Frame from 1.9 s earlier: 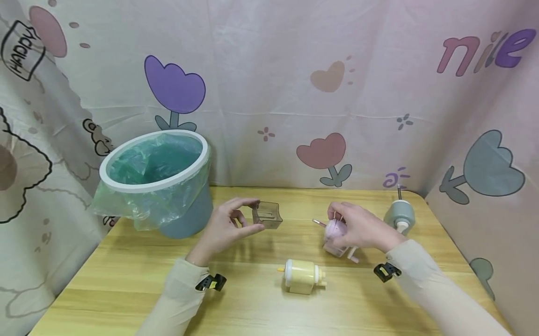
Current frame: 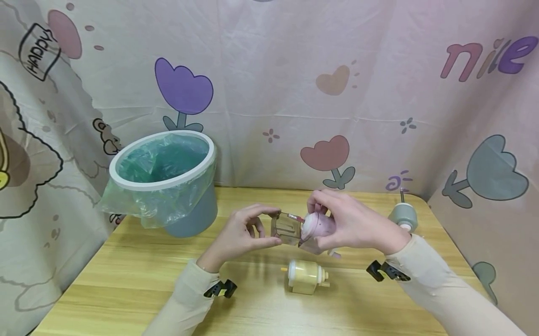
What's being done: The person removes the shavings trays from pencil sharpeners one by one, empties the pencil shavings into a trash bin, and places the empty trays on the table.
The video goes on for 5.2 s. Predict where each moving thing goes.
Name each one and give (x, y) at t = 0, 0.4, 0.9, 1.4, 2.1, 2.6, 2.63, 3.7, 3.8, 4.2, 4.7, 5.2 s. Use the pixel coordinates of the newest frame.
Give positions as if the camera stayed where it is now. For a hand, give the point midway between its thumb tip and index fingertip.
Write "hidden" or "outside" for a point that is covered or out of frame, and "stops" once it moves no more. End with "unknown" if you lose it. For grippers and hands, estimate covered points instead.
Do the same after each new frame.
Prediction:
pink pencil sharpener with pencil: (318, 231) (315, 231) (310, 232) (304, 233) (297, 234) (297, 232) (297, 232) (314, 222) (315, 220) (320, 222) (319, 225) (320, 226)
translucent brown shavings tray: (286, 229) (286, 230) (286, 234) (285, 237) (288, 246) (288, 246) (288, 246) (303, 231) (306, 230) (313, 234) (314, 235) (316, 237)
left hand: (276, 229) (276, 231) (278, 234) (281, 237) (282, 241) (283, 239) (283, 239) (272, 216) (271, 216) (272, 221) (274, 226) (274, 227)
right hand: (309, 232) (308, 232) (303, 234) (298, 235) (291, 235) (289, 233) (289, 233) (308, 218) (311, 218) (313, 221) stops

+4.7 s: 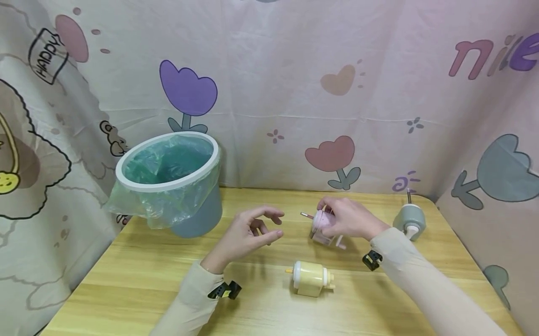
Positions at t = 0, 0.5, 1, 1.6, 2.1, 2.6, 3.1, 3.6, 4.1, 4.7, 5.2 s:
gray-green pencil sharpener with pencil: (410, 219) (410, 219) (410, 219) (410, 219) (410, 219) (410, 220) (410, 220) (410, 219) (403, 221) (394, 215) (390, 214)
left hand: (279, 228) (278, 229) (279, 230) (279, 231) (279, 234) (281, 237) (282, 240) stops
right hand: (318, 223) (318, 225) (315, 223) (369, 200) (409, 204) (417, 213) (413, 221) (419, 221) (414, 220) (405, 214) (397, 213)

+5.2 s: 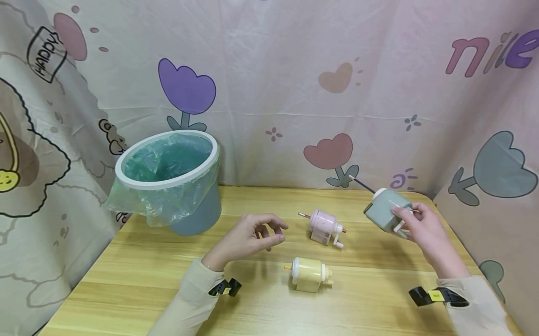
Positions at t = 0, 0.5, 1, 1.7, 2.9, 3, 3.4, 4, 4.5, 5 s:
gray-green pencil sharpener with pencil: (387, 210) (379, 214) (369, 224) (353, 235) (330, 247) (328, 248) (326, 250) (326, 253) (323, 252) (321, 246)
translucent gray-green shavings tray: (368, 209) (359, 216) (349, 229) (332, 244) (310, 261) (309, 261) (307, 263) (306, 264) (304, 264) (303, 260)
left hand: (281, 238) (281, 238) (283, 239) (294, 250) (308, 258) (308, 258) (307, 260) (306, 264) (305, 262) (304, 258)
right hand: (395, 210) (387, 213) (377, 223) (359, 231) (334, 244) (332, 244) (330, 248) (328, 251) (327, 249) (329, 244)

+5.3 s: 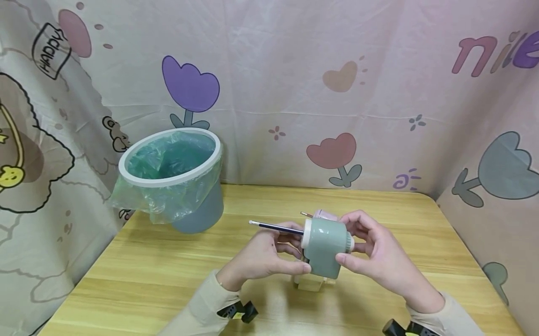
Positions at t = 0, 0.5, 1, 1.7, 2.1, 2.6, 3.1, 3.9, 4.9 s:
gray-green pencil sharpener with pencil: (325, 245) (337, 244) (342, 245) (351, 241) (358, 235) (370, 226) (380, 223) (384, 227) (386, 230)
translucent gray-green shavings tray: (306, 258) (307, 249) (308, 248) (303, 236) (300, 233) (301, 232) (305, 237) (305, 238) (267, 216)
left hand: (306, 256) (299, 250) (297, 250) (290, 240) (288, 236) (288, 236) (291, 241) (292, 241) (255, 220)
right hand: (333, 244) (344, 242) (348, 243) (356, 239) (365, 234) (378, 226) (387, 224) (390, 231) (353, 202)

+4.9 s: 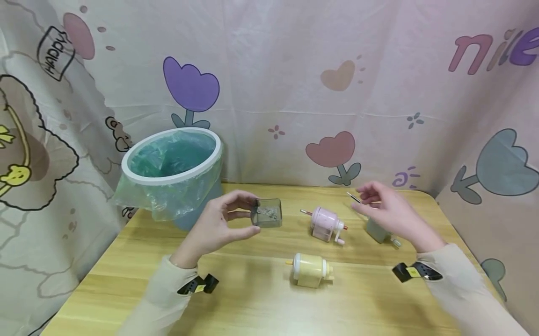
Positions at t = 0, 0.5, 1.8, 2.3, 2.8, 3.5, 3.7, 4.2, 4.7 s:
translucent gray-green shavings tray: (266, 213) (229, 197) (169, 157) (164, 154) (165, 150) (172, 151) (172, 152) (171, 152) hidden
left hand: (254, 217) (214, 201) (151, 161) (148, 156) (150, 152) (163, 149) (162, 149) (162, 147) (168, 146)
right hand: (351, 199) (267, 187) (207, 173) (200, 165) stops

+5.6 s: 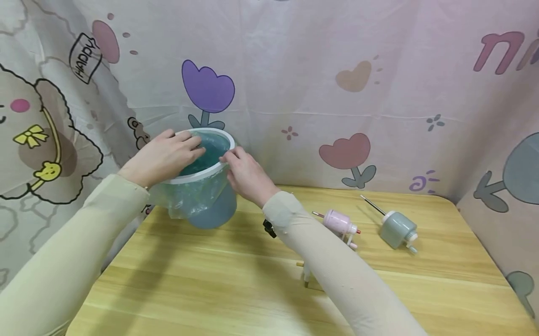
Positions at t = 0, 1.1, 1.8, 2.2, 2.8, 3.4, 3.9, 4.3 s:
gray-green pencil sharpener with pencil: (397, 230) (397, 230) (397, 230) (397, 230) (400, 230) (400, 230) (402, 221) (389, 219)
translucent gray-green shavings tray: hidden (195, 143) (266, 192) (288, 225) (293, 229) stops
left hand: (188, 152) (185, 145) (251, 194) (273, 228) (280, 233) stops
right hand: (218, 166) (255, 174) (378, 215) (388, 222) (394, 223) (399, 226) (405, 217) (392, 213)

